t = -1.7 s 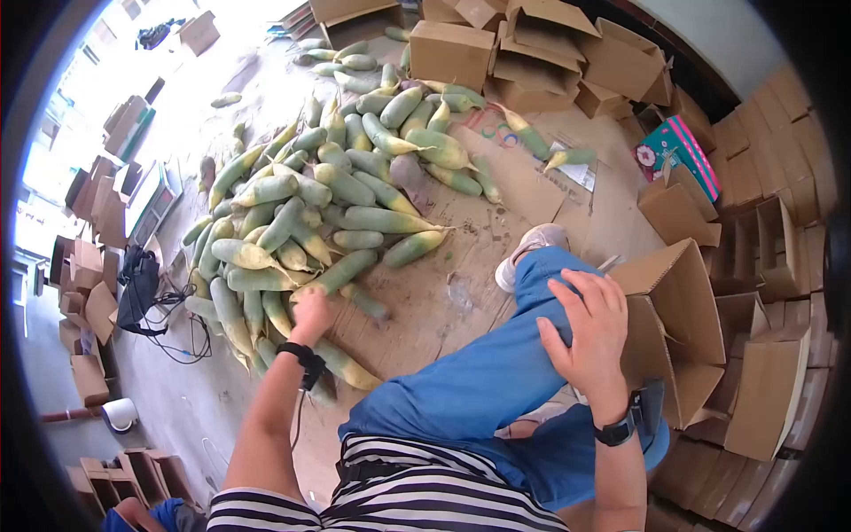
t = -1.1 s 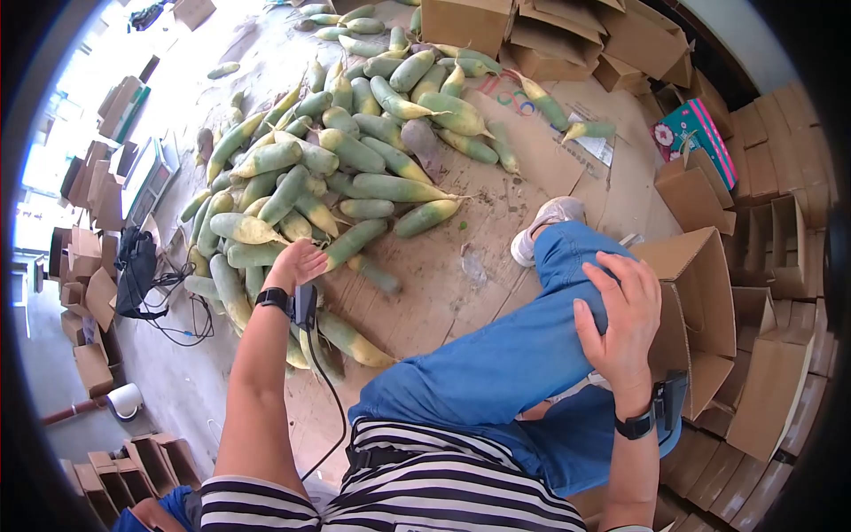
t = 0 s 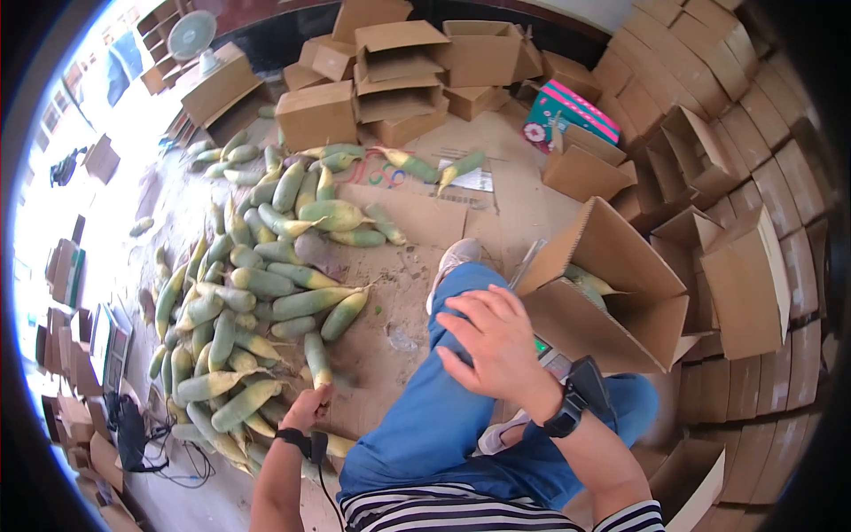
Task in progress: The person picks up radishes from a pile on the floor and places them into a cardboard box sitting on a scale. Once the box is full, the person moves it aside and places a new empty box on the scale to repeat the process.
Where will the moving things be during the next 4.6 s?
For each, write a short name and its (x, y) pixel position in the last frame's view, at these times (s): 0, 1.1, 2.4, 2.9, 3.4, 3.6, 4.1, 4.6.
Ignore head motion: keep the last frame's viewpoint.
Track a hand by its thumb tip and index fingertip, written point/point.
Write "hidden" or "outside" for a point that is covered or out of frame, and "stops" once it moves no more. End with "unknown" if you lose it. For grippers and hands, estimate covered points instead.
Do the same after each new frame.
green radish with a yellow tapered end: (318, 360) (608, 281) stops
green and yellow radish with a thin root: (344, 314) (344, 314) (344, 314) (344, 314) (344, 314) (344, 314) (368, 309) (424, 345)
left hand: (327, 383)/(327, 397) (510, 376)/(525, 330) (510, 356)/(523, 306) (508, 381)/(510, 312) (346, 398)/(336, 384) (337, 376)/(327, 363) (363, 344)/(342, 329) (390, 350)/(390, 354)
right hand: (446, 350)/(448, 319) (626, 306)/(654, 273) (480, 379)/(511, 330) (509, 358)/(530, 307) (511, 339)/(505, 323) (514, 342)/(504, 325) (534, 349)/(520, 327) (539, 349)/(534, 329)

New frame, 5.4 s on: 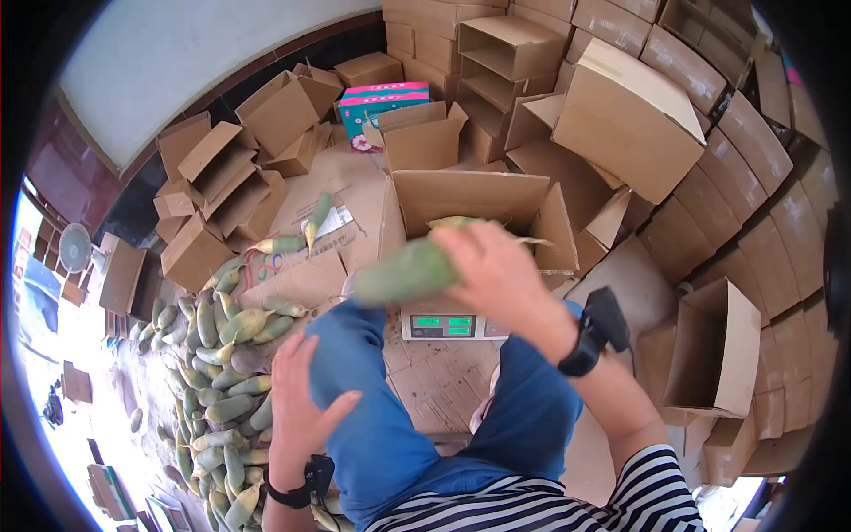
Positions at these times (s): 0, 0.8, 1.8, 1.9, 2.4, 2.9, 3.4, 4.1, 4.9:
green and yellow radish with a thin root: (415, 270) (438, 257) stops
pale green and yellow radish: (242, 507) (242, 507) (242, 507) (242, 507) (242, 507) (242, 507) (242, 507) (264, 498) (314, 484)
right hand: (452, 281)/(440, 235) (530, 271)/(527, 262) (530, 253)/(527, 245) (530, 254)/(527, 246) (528, 254)/(526, 248) (527, 256)/(524, 248) (515, 255)/(513, 248) (515, 257)/(513, 252) (508, 263)/(506, 259)

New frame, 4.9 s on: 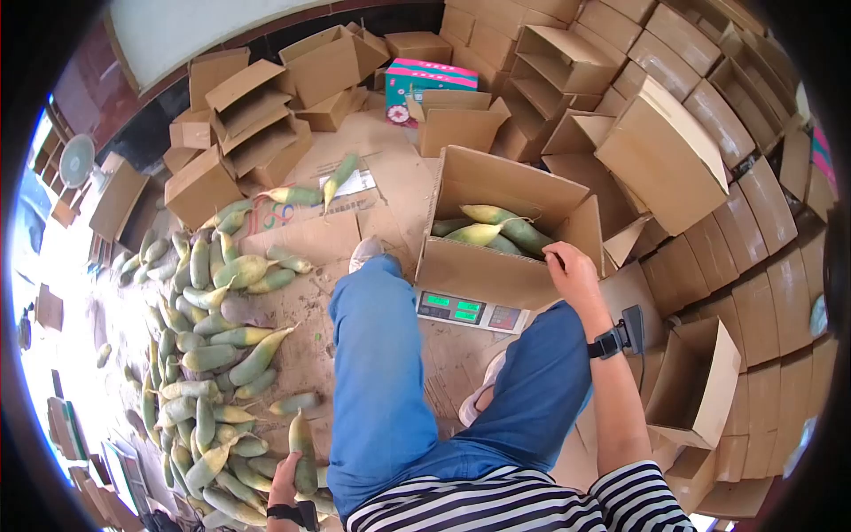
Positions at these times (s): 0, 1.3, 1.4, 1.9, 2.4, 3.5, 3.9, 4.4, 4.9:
pale green and yellow radish: (303, 452) (517, 248) (517, 248) (517, 248) (517, 248) hidden hidden hidden hidden
long curved green and yellow radish: hidden hidden hidden hidden hidden (312, 498) (305, 487) (271, 425) (244, 375)
left hand: (297, 453)/(306, 457) (391, 364)/(368, 301) (391, 363)/(369, 300) (385, 362)/(367, 302) (385, 361)/(366, 302) (308, 497)/(305, 506) (318, 487)/(312, 494) (290, 446)/(273, 444) (220, 409)/(210, 381)
right hand: (551, 255)/(548, 250) (532, 215)/(533, 196) (550, 236)/(548, 216) (580, 301)/(580, 291) (580, 300)/(579, 292) (577, 293)/(574, 286) (575, 293)/(573, 286) (571, 292)/(570, 285) (577, 296)/(576, 288)

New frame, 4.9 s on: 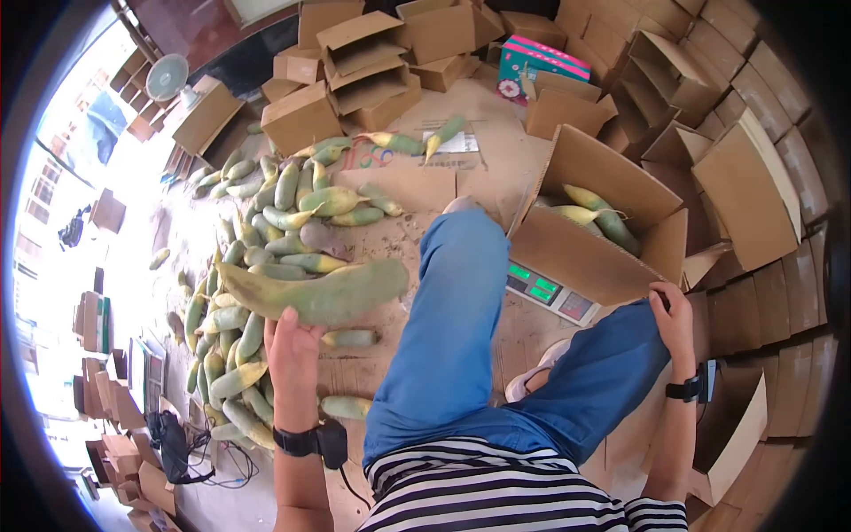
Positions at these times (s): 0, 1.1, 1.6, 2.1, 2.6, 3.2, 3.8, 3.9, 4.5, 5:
long curved green and yellow radish: (316, 291) (588, 229) stops
thick green and yellow radish with a long root: (347, 407) (347, 407) (347, 407) (347, 407) (347, 407) (347, 407) (358, 366) (353, 342) (375, 233) (631, 169)
left hand: (289, 311)/(285, 283) (471, 308)/(463, 243) (468, 303)/(465, 240) (470, 304)/(469, 241) (373, 286)/(360, 257) (350, 400)/(351, 412) (367, 377)/(366, 374) (364, 354)/(358, 347) (426, 310)/(385, 245) (529, 300)/(521, 237)
right hand: (656, 294)/(656, 287) (631, 216)/(630, 207) (664, 310)/(665, 303) (661, 304)/(661, 297) (659, 307)/(660, 300) (653, 295)/(654, 292) (654, 297)/(653, 293) (653, 297)/(653, 293) (543, 335)/(566, 256) (642, 232)/(676, 168)

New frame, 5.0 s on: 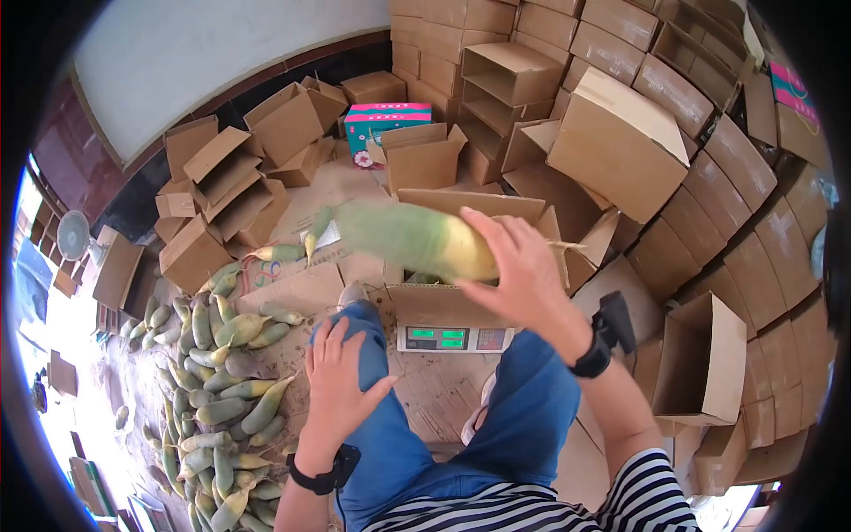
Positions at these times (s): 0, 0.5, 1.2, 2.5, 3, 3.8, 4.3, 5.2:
thick green and yellow radish with a long root: (419, 239) (445, 241) (447, 244) (447, 244) (447, 244) hidden hidden hidden
open cardboard box with radishes: (472, 262) (472, 262) (472, 262) (473, 257) (488, 268) (607, 497) (595, 494) (595, 494)
empty open cardboard box: (699, 359) (699, 359) (699, 359) (699, 359) (699, 359) (699, 359) (706, 363) (508, 265)
left hand: (394, 381)/(362, 333) (368, 376)/(345, 331) (364, 376)/(341, 334) (402, 255)/(384, 259) (406, 257)/(402, 259) (579, 461)/(572, 460) (478, 351)/(470, 331) (349, 359)/(334, 334)
right hand: (467, 282)/(471, 209) (470, 250)/(470, 223) (529, 302)/(530, 284) (555, 244)/(568, 251) (570, 272)/(577, 280) outside (701, 392)/(720, 386) (588, 250)/(592, 237)

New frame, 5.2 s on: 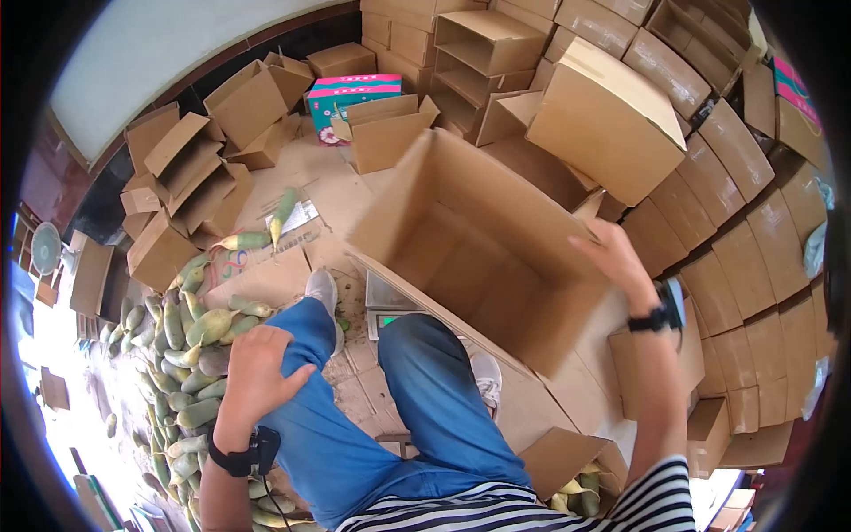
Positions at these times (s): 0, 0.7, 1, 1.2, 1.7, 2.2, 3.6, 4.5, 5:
open cardboard box with radishes: (574, 476) (574, 476) (574, 476) (576, 485) (597, 485) (583, 475) (583, 475) hidden hidden
empty open cardboard box: (481, 253) (435, 233) stops
left hand: (308, 371)/(290, 345) (299, 359)/(288, 332) (308, 360)/(299, 333) (313, 359)/(302, 333) (323, 361)/(307, 335) (311, 362)/(294, 340) (308, 356)/(288, 338) (321, 372)/(280, 334) (311, 456)/(301, 453)
right hand: (572, 241)/(577, 226) (572, 349)/(571, 348) (561, 487)/(558, 470) (573, 472)/(577, 464) (619, 455)/(620, 457) (562, 327)/(570, 302) (503, 331)/(504, 311) stops

